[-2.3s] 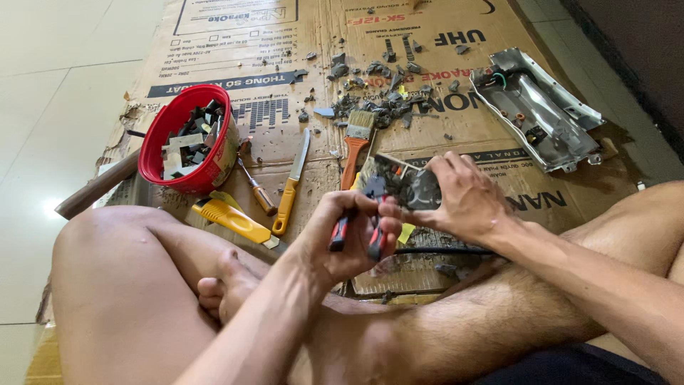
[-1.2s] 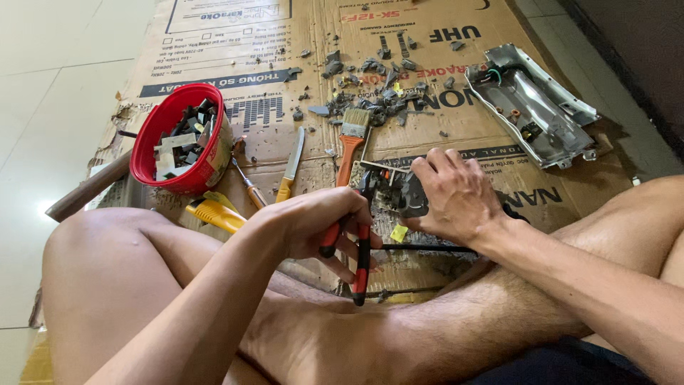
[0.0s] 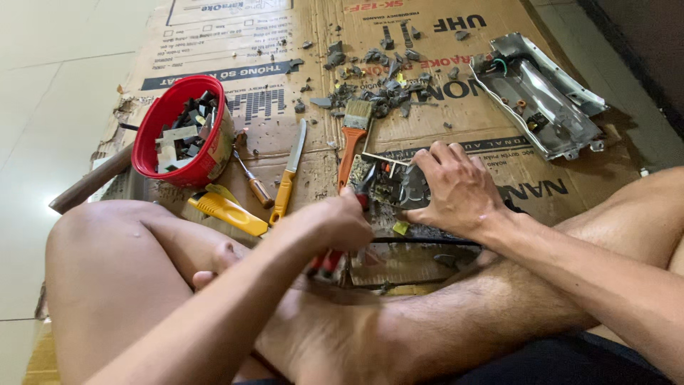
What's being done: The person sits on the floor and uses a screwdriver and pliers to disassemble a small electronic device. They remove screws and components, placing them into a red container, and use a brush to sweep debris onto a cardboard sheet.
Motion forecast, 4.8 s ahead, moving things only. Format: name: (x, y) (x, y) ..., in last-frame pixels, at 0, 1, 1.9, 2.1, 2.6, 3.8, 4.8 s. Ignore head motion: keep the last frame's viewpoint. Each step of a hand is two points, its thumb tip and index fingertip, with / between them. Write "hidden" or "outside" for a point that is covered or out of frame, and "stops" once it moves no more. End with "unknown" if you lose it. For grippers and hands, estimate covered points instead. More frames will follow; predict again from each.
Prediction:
red and black pliers: (344, 222) (362, 216) (361, 206) (369, 217) (354, 199) (327, 195) (337, 194)
circuit board in dark gray potting: (415, 186) (414, 186) (437, 160) (433, 163) (433, 163) (433, 163) (430, 178)
left hand: (364, 227)/(339, 199) (367, 215)/(380, 212) (375, 225)/(379, 215) (384, 237)/(382, 226) (366, 208)/(353, 198) (368, 211)/(373, 212) (348, 226)/(327, 208)
right hand: (406, 214)/(416, 166) (402, 212)/(416, 165) (414, 172)/(428, 136) (413, 176)/(408, 163) (401, 180)/(406, 177) (389, 202)/(386, 207) (423, 207)/(439, 163)

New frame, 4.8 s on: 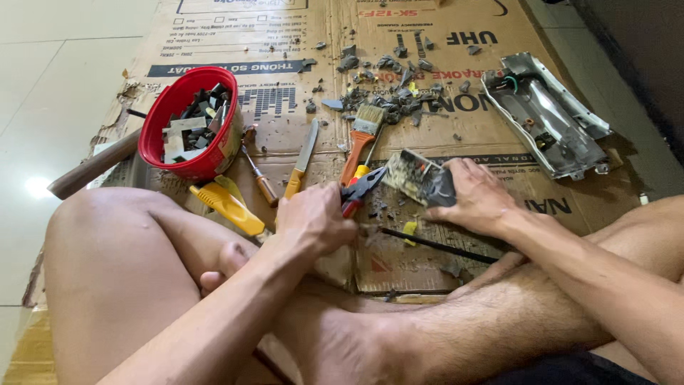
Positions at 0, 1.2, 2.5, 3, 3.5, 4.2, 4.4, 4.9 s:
red and black pliers: (344, 197) (313, 183) stops
circuit board in dark gray potting: (438, 187) (431, 203) (431, 205) (436, 205) (442, 200) (428, 203) (431, 200) (453, 214)
wooden-handled screwdriver: (261, 179) (261, 179) (361, 189) hidden hidden hidden hidden hidden
yellow and red screwdriver: (361, 173) (360, 191) (345, 195) stops
left hand: (356, 230)/(334, 210) (352, 218)/(345, 198) (358, 194)/(358, 199) (401, 207)/(403, 215) (408, 203)/(405, 208) (424, 225)/(416, 230) (412, 206)/(406, 219) (434, 219)/(419, 230)
right hand: (428, 215)/(446, 173) (409, 221)/(431, 188) (396, 217)/(428, 191) (410, 220)/(429, 192) (404, 220)/(429, 190) (430, 210)/(426, 193) (433, 213)/(424, 181) (439, 197)/(428, 179)

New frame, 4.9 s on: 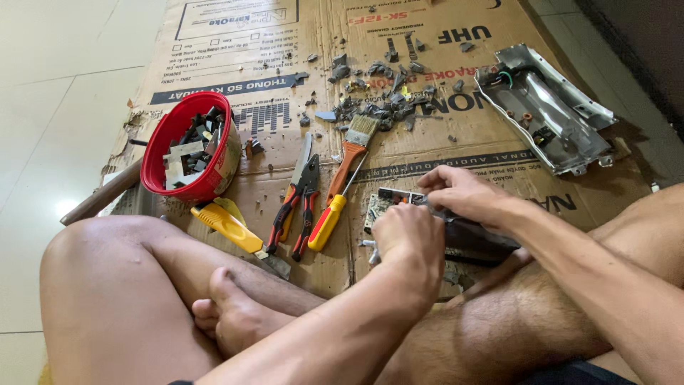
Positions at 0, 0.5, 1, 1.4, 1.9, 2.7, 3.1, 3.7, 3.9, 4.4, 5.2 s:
red and black pliers: (299, 199) (299, 199) (299, 199) (299, 199) (299, 199) (299, 199) (304, 200) (365, 206) (373, 205) (367, 203) (386, 240)
circuit board in dark gray potting: (444, 221) (452, 226) (431, 226) (443, 217) (424, 233) (423, 207) (433, 202) (433, 208) (438, 205) stops
wooden-handled screwdriver: hidden hidden hidden hidden (304, 177) (259, 204) (268, 192) stops
left hand: (427, 226)/(416, 238) (433, 218)/(424, 230) (394, 226)/(398, 230) (424, 225)/(402, 221) (298, 199)/(298, 198) (314, 210)/(300, 192) (307, 214)/(292, 197) (353, 213)/(345, 223) (370, 217)/(352, 228) (383, 225)/(353, 208) (398, 240)/(402, 257)
right hand: (431, 204)/(421, 186) (418, 194)/(415, 187) (415, 209)/(414, 197) (433, 182)/(417, 185) (397, 203)/(414, 201) (414, 229)/(439, 186) (413, 223)/(444, 179) (423, 227)/(441, 184) (427, 216)/(441, 185) (420, 223)/(445, 184) (405, 219)/(415, 176)

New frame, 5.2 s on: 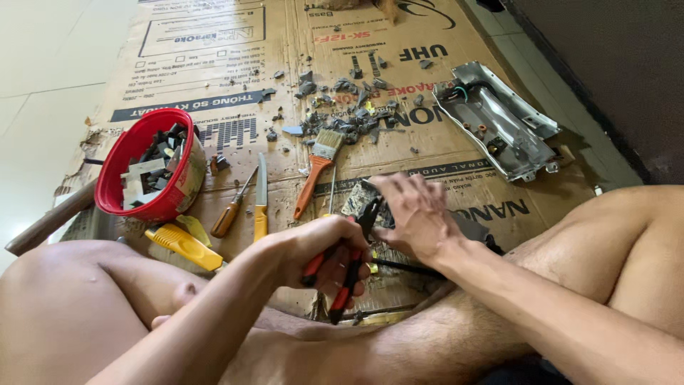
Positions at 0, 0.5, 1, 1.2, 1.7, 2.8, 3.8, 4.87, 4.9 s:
red and black pliers: (347, 251) (313, 264) (279, 209) (289, 221) (278, 231) (302, 217) (295, 231) stops
circuit board in dark gray potting: (390, 212) (392, 226) (392, 226) (392, 226) (392, 226) (391, 215) (392, 218) (413, 228) (418, 230)
wooden-handled screwdriver: (233, 207) (233, 207) (233, 207) (233, 207) (233, 207) (233, 207) (243, 197) hidden hidden
left hand: (363, 250)/(366, 267) (335, 246)/(338, 262) (291, 217)/(268, 214) (313, 223)/(306, 214) (350, 238)/(353, 232) (312, 232)/(293, 212) (262, 209)/(243, 196) (395, 220)/(390, 230) (399, 222)/(393, 229)
right hand: (371, 230)/(379, 187) (378, 214)/(378, 216) (372, 240)/(367, 233) (360, 228)/(363, 221) (350, 228)/(350, 220) (388, 229)/(393, 192) (381, 243)/(392, 200) (406, 226)/(403, 216) (408, 227)/(403, 217)

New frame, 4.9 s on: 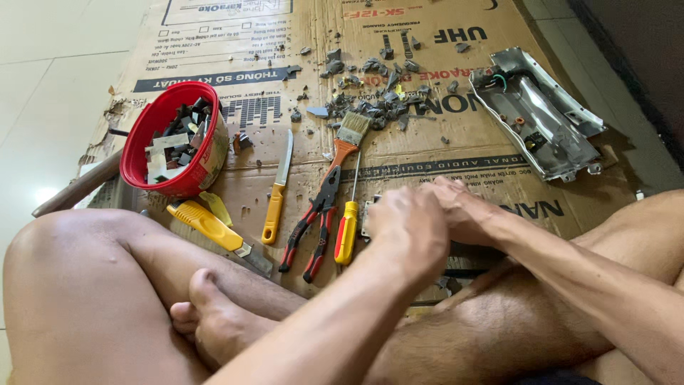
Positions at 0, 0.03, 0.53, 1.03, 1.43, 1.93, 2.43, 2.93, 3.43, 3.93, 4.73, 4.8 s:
circuit board in dark gray potting: (438, 222) (443, 224) (428, 219) (435, 223) (427, 223) (421, 219) (420, 217) stops
wooden-handled screwdriver: hidden hidden hidden hidden hidden hidden hidden (388, 232) (392, 224) (396, 218) (376, 223) (381, 225)
left hand: (423, 214)/(416, 223) (426, 216)/(419, 222) (449, 213)/(427, 221) (432, 216)/(425, 224) (409, 224)/(391, 226) (379, 251)/(384, 259) (379, 242)/(387, 251) (385, 241)/(397, 246) (388, 225)/(382, 230) (402, 225)/(408, 229) (377, 230)/(386, 225) (379, 231)/(387, 228)
right hand: (428, 218)/(425, 208) (430, 220)/(425, 209) (424, 188)/(413, 182) (413, 225)/(414, 206) (408, 227)/(406, 206) (403, 237)/(406, 199) (402, 238)/(408, 200) (404, 234)/(407, 201) (409, 234)/(410, 204) (414, 224)/(412, 196) (404, 228)/(410, 198) (406, 227)/(411, 197)

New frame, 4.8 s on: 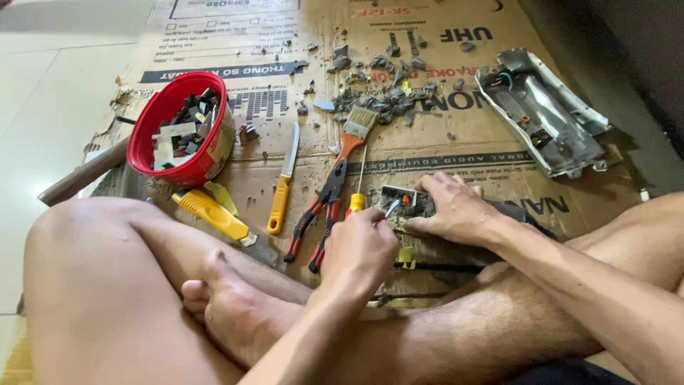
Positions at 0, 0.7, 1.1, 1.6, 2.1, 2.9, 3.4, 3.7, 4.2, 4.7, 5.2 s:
circuit board in dark gray potting: (427, 210) (434, 215) (434, 215) (436, 217) (434, 219) (437, 216) (428, 212) (433, 225) (428, 228) (429, 230) (435, 225)
wooden-handled screwdriver: (386, 215) (378, 214) hidden hidden hidden hidden hidden hidden (284, 179) (271, 214) (274, 210)
left hand: (383, 222)/(390, 220) (377, 230)/(380, 227) (385, 234)/(387, 232) (391, 226)/(386, 227) (378, 226)/(387, 236) (381, 215)/(388, 223) (397, 220)/(400, 219) (376, 235)/(385, 233) (296, 200)/(290, 189) (326, 233)/(314, 208) (352, 230)/(332, 231)
right hand: (409, 221)/(414, 192) (403, 196)/(415, 194) (407, 192)/(413, 197) (407, 194)/(412, 200) (408, 204)/(408, 197) (405, 199)/(410, 198) (410, 201)/(416, 199) (397, 207)/(413, 208) (403, 211)/(410, 213) (400, 212)/(412, 212) (431, 265)/(435, 203)

